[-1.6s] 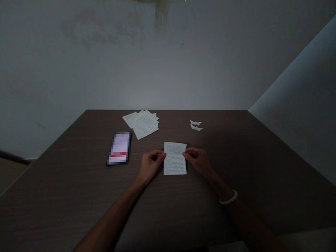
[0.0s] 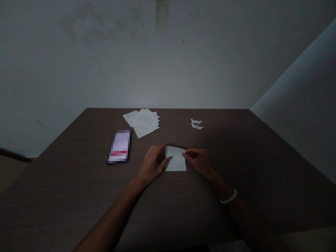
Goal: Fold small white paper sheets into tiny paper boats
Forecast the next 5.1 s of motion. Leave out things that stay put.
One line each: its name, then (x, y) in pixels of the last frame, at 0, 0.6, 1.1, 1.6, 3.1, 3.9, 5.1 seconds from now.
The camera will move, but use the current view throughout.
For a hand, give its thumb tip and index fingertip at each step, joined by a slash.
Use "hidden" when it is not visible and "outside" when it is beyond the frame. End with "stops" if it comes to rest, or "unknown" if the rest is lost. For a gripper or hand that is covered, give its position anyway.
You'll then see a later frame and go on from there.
left hand: (168, 158)/(167, 146) (170, 163)/(172, 157) (174, 174)/(176, 157) (174, 172)/(176, 159) (169, 167)/(175, 158) (172, 170)/(176, 158) (173, 170)/(175, 161)

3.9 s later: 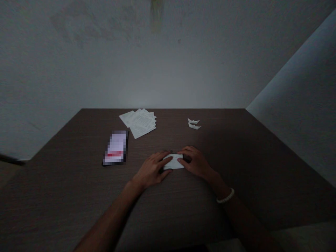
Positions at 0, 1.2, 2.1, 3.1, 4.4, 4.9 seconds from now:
small white printed paper sheet: (173, 161) (173, 162) (173, 162) (174, 162) (178, 152) (175, 154)
left hand: (170, 171)/(174, 159) (170, 171)/(173, 161) (171, 171)/(173, 162) (171, 171)/(173, 164) (168, 156)/(166, 153) (167, 153)/(166, 154)
right hand: (179, 159)/(177, 154) (180, 161)/(177, 155) (179, 162)/(177, 156) (179, 163)/(177, 156) (181, 152)/(182, 147) (177, 158)/(178, 150)

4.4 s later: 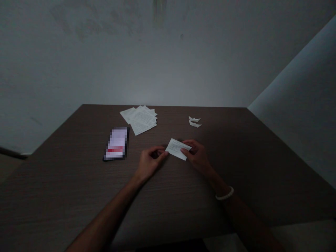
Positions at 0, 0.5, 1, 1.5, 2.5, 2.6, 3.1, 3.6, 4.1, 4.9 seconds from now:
small white printed paper sheet: (178, 149) (175, 151) (177, 159) (176, 158) (176, 157) (176, 157) (176, 158) (175, 161) stops
left hand: (168, 153)/(166, 150) (167, 150)/(166, 151) (171, 155)/(169, 157) (170, 154)/(168, 152) (169, 153)/(168, 150) (169, 153)/(168, 150) (167, 153)/(167, 150) (168, 153)/(167, 151) (169, 155)/(169, 154) (170, 155)/(170, 154)
right hand: (181, 149)/(182, 144) (177, 155)/(178, 148) stops

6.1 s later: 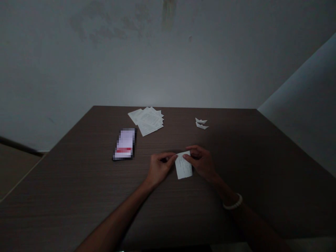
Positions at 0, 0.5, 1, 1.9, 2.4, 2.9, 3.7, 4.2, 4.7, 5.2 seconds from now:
small white printed paper sheet: (183, 165) (182, 167) (182, 166) (183, 162) (180, 160) (181, 160) (180, 156) (180, 156) (179, 154) (178, 153)
right hand: (184, 156)/(186, 151) (184, 155)/(185, 157) (187, 153)/(186, 159) (188, 151)/(188, 154) (187, 152)/(187, 156) (187, 153)/(187, 155) (186, 154)/(185, 156) (187, 153)/(186, 154) (186, 154)/(184, 155) (185, 155)/(184, 159)

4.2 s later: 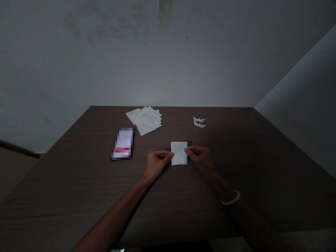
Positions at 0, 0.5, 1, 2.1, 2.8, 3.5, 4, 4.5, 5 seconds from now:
small white printed paper sheet: (179, 153) (178, 151) (177, 151) (175, 150) (183, 160) (185, 162) stops
left hand: (175, 154)/(174, 156) (173, 152)/(173, 154) (173, 151)/(172, 154) (170, 151)/(170, 152) (171, 155)/(171, 151) (178, 169)/(177, 157) stops
right hand: (185, 150)/(184, 152) (185, 152)/(183, 153) (183, 153)/(182, 156) (181, 155)/(180, 157) (189, 154)/(186, 156) (189, 155)/(187, 155) (181, 158)/(180, 159) (182, 156)/(182, 158) (178, 155)/(182, 157)

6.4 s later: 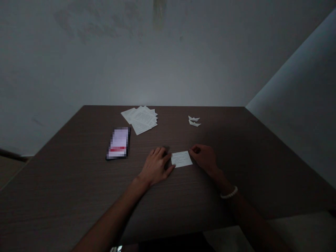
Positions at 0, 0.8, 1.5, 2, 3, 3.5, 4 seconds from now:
small white printed paper sheet: (182, 159) (172, 161) stops
left hand: (174, 166)/(172, 157) (163, 153)/(163, 148) (172, 163)/(171, 161) (172, 164)/(171, 161) (171, 163)/(172, 159) (172, 162)/(169, 157) (172, 162)/(169, 156)
right hand: (191, 149)/(192, 152) (178, 162)/(177, 161) (179, 162)/(176, 157) (178, 164)/(174, 152) (182, 169)/(182, 164) (185, 164)/(183, 164) (177, 160)/(178, 152)

